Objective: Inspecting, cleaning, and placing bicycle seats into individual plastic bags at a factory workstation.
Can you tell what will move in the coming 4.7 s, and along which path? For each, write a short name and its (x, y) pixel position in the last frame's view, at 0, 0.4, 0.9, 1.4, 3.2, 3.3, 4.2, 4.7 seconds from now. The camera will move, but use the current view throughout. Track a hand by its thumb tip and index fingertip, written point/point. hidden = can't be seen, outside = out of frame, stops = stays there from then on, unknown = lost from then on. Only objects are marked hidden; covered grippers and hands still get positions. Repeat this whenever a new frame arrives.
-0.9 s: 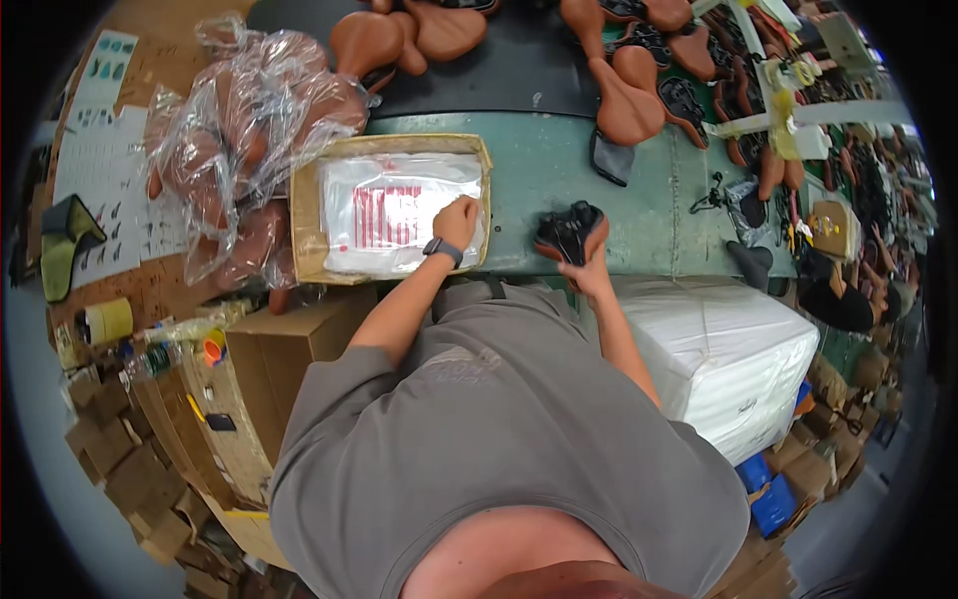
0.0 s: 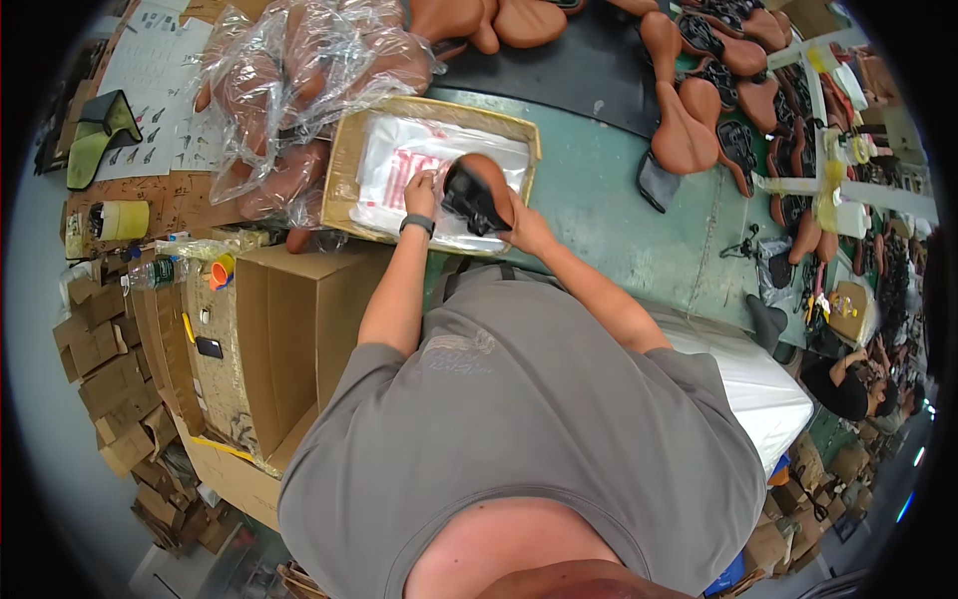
brown bicycle seat: (477, 192) (489, 158) outside outside stops
brown bicycle seat: (445, 16) (445, 16) (445, 16) outside (475, 138) (494, 117) (274, 5) hidden
brown bicycle seat: (485, 30) (485, 30) (485, 30) (485, 30) (485, 30) (485, 30) (442, 4) (594, 154)
clear plastic bag: (427, 180) (473, 158) outside outside stops
clear plastic bag: hidden (406, 146) (406, 146) (406, 146) (414, 179) (407, 160) (272, 3) hidden
left hand: (430, 172)/(439, 171) (377, 194)/(391, 201) outside outside (399, 177)/(405, 170) (350, 164)/(353, 159) outside/(279, 2) (495, 166)/(492, 166)
right hand: (499, 234)/(506, 184) (489, 201)/(503, 165) (474, 6)/outside (479, 17)/outside (477, 179)/(477, 161) (498, 182)/(490, 164) (474, 48)/(498, 16) (600, 181)/(587, 187)

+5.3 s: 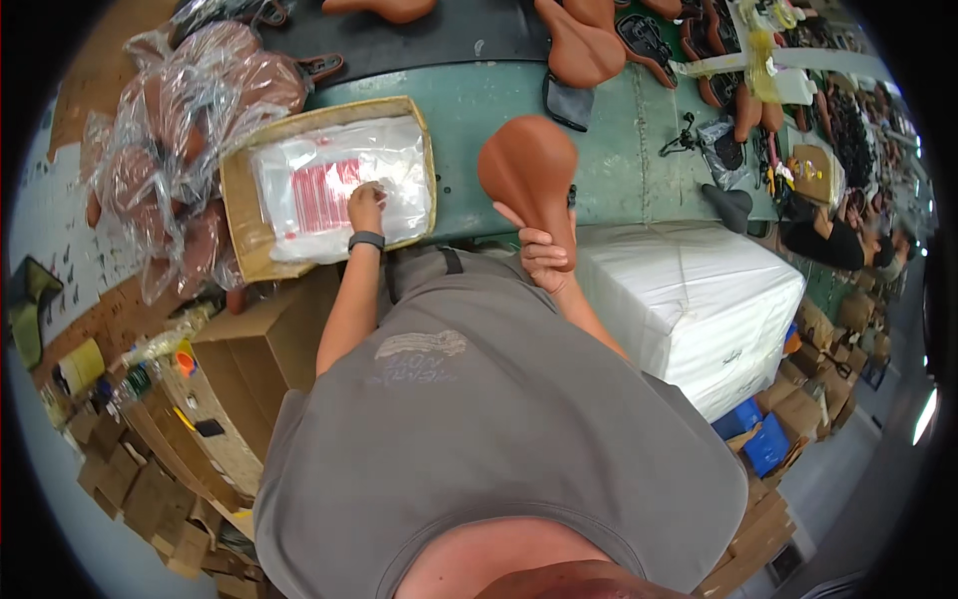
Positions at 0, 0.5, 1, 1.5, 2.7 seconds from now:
brown bicycle seat: (531, 180) (394, 174) (330, 139) (161, 25) (138, 58)
brown bicycle seat: (316, 67) (316, 67) (316, 67) (325, 73) (547, 173)
clear plastic bag: (341, 190) (328, 195) (306, 144) (168, 23) (136, 55)
left hand: (371, 182)/(379, 181) (355, 182)/(363, 181) (258, 232)/(271, 225) (142, 52)/(150, 50) (396, 119)/(388, 124)
right hand: (563, 207)/(498, 212) (422, 218)/(432, 170) (354, 186)/(360, 153) (328, 61)/(321, 31) (556, 251)/(549, 220)

